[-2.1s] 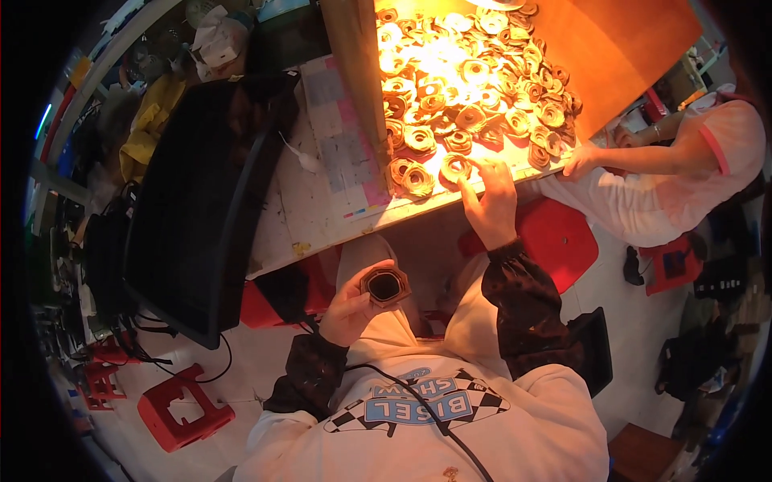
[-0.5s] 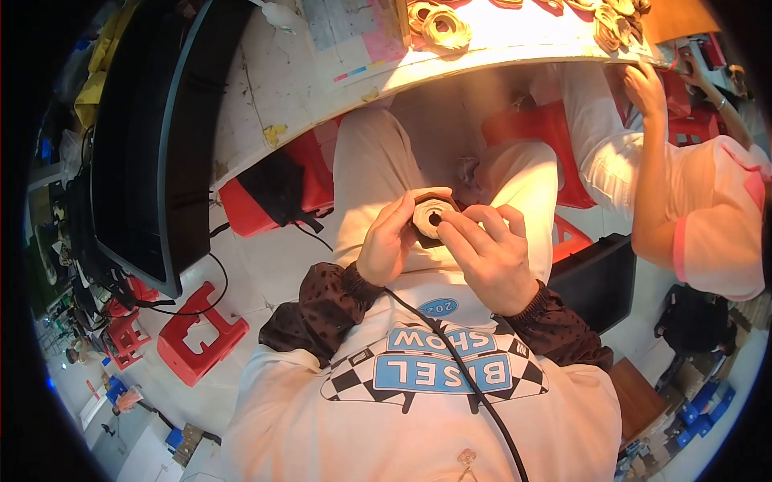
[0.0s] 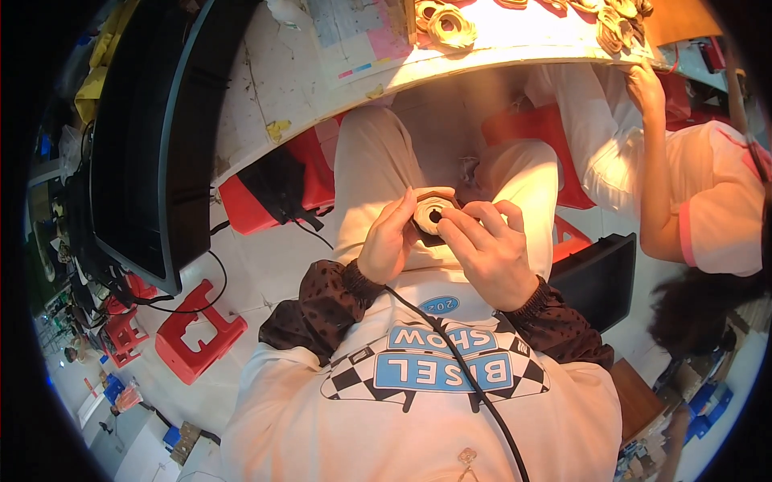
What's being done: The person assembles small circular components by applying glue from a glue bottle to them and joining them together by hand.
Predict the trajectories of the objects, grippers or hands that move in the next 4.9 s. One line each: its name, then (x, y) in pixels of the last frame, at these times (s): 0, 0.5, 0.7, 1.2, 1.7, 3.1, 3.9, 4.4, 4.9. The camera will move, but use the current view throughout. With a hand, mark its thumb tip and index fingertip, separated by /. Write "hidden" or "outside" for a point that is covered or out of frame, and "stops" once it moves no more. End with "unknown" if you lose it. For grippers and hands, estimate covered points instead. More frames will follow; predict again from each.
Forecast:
left hand: (409, 189)/(448, 194) (414, 189)/(450, 192) (424, 197)/(449, 196) (425, 200)/(438, 193) (430, 207)/(443, 193) (430, 194)/(442, 185) (430, 202)/(436, 193) stops
right hand: (457, 245)/(450, 223) (458, 244)/(455, 224) (457, 246)/(453, 227) (469, 240)/(473, 220) (440, 214)/(444, 209) (428, 217)/(440, 223) (416, 218)/(425, 199) (417, 214)/(427, 200) (418, 212)/(429, 204)

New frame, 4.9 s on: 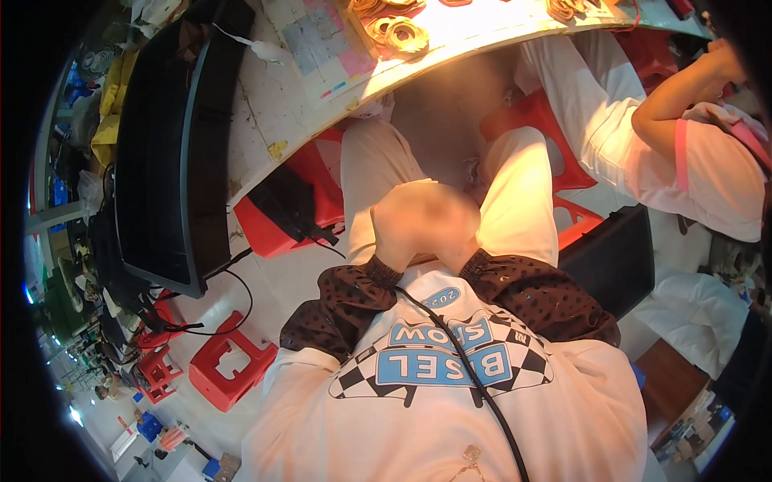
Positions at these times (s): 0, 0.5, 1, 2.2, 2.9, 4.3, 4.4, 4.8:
right hand: (417, 208)/(427, 200) (416, 210)/(427, 194) (436, 202)/(442, 212) (417, 210)/(422, 218) (421, 200)/(420, 190) (440, 205)/(439, 224) (435, 208)/(433, 226) (439, 212)/(431, 235)

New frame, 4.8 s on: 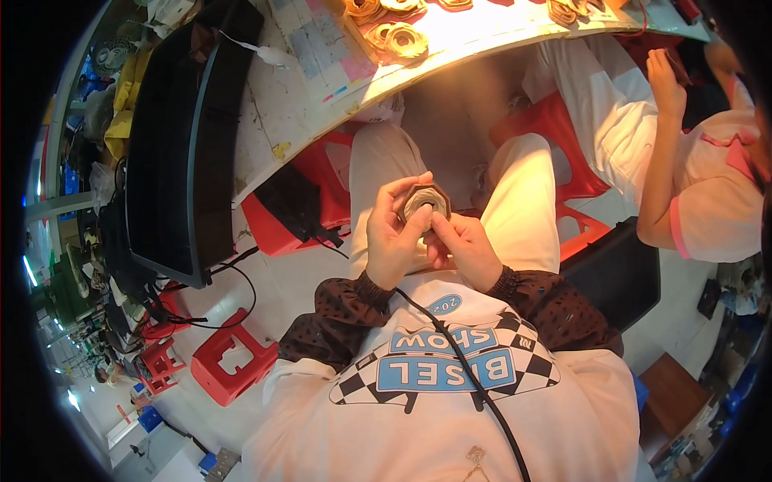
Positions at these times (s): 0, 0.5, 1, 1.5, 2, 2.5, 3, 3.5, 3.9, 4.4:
brown octagonal cup shell: (426, 206) (421, 221) (427, 219) (429, 214) (594, 249) hidden hidden hidden hidden hidden
tan layered ring insert: (426, 206) (425, 222) (427, 218) (429, 213) (594, 246) hidden hidden hidden hidden hidden
left hand: (429, 208)/(423, 178) (420, 210)/(429, 191) (417, 200)/(429, 195) (411, 201)/(425, 190) (448, 202)/(459, 195) (463, 203)/(473, 203) (427, 192)/(440, 188) (385, 143)/(403, 136) (397, 140)/(414, 135) (429, 117)/(448, 112)
right hand: (438, 216)/(429, 239) (444, 215)/(456, 219) (437, 202)/(443, 213) (446, 215)/(449, 213) (597, 260)/(595, 261) (594, 253)/(592, 258) outside outside outside outside

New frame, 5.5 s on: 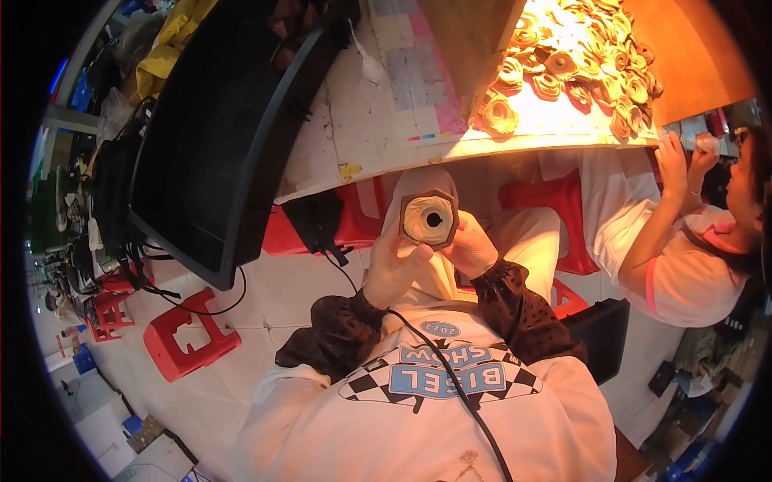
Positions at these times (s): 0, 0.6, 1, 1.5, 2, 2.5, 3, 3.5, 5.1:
brown octagonal cup with tan insert: (429, 219) (409, 246) (367, 207) (366, 217) (423, 240) (449, 247) stops
white glue bottle with long nozzle: (373, 69) (373, 69) (373, 69) (381, 76) (544, 264) (558, 280) (554, 278) stops
left hand: (430, 249)/(428, 212) (409, 239)/(415, 201) (355, 195)/(370, 179) (359, 203)/(367, 192) (425, 226)/(433, 218) (453, 236)/(460, 228) (458, 238)/(466, 230) (457, 238)/(465, 229) (453, 241)/(463, 229)
right hand: (449, 227)/(423, 212) (428, 216)/(417, 223) (403, 145)/(416, 128) (376, 97)/(389, 78) (538, 271)/(544, 257) (544, 282)/(549, 277) (540, 279)/(544, 277) (537, 277)/(542, 276) (534, 276)/(540, 275)

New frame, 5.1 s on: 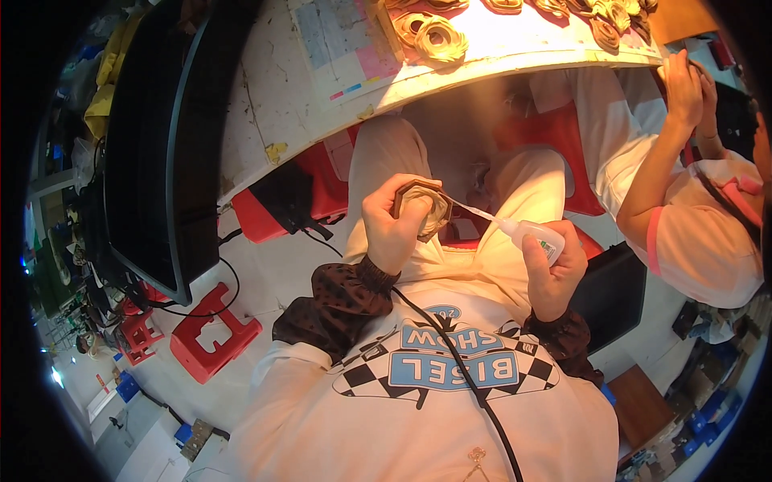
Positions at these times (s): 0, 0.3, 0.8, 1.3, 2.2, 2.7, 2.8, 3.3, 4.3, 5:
left hand: (419, 202)/(431, 186) (414, 204)/(429, 186) (411, 205)/(428, 186) (415, 192)/(430, 185) (411, 186)/(426, 181) (416, 188)/(431, 184) (416, 189)/(431, 184) (420, 192)/(435, 188) stops

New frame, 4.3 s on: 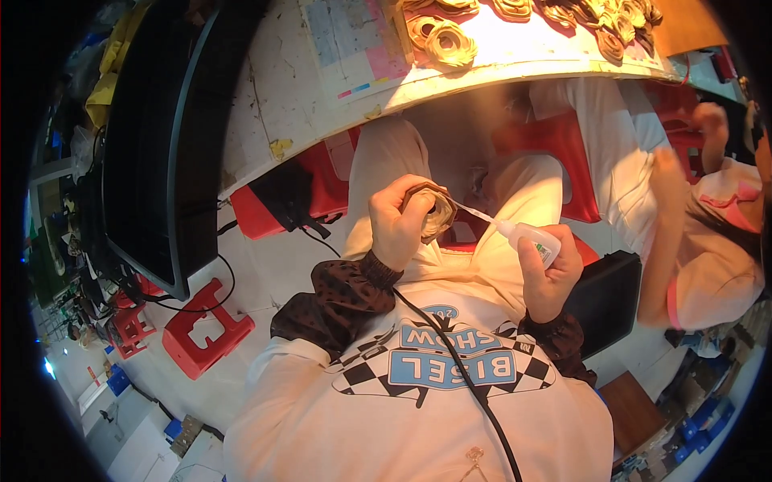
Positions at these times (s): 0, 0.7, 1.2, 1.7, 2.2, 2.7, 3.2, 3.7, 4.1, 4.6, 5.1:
brown octagonal cup with tan insert: (428, 211) (428, 209) (425, 203) (421, 197) (383, 215) (348, 220) (333, 218) (322, 217) (343, 213) (436, 233) (456, 238)
white glue bottle with long nozzle: (534, 242) (534, 242) (535, 245) (542, 226) (378, 123) (308, 34) (303, 23) (308, 31) (291, 37) stops
right hand: (519, 239)/(529, 236) (518, 240)/(529, 236) (520, 241)/(531, 238) (547, 222)/(534, 214) (403, 119)/(376, 120) (320, 40)/(321, 44) (302, 42)/(322, 18) (313, 51)/(333, 29) (382, 187)/(381, 156) (452, 231)/(456, 212) (470, 229)/(472, 222)

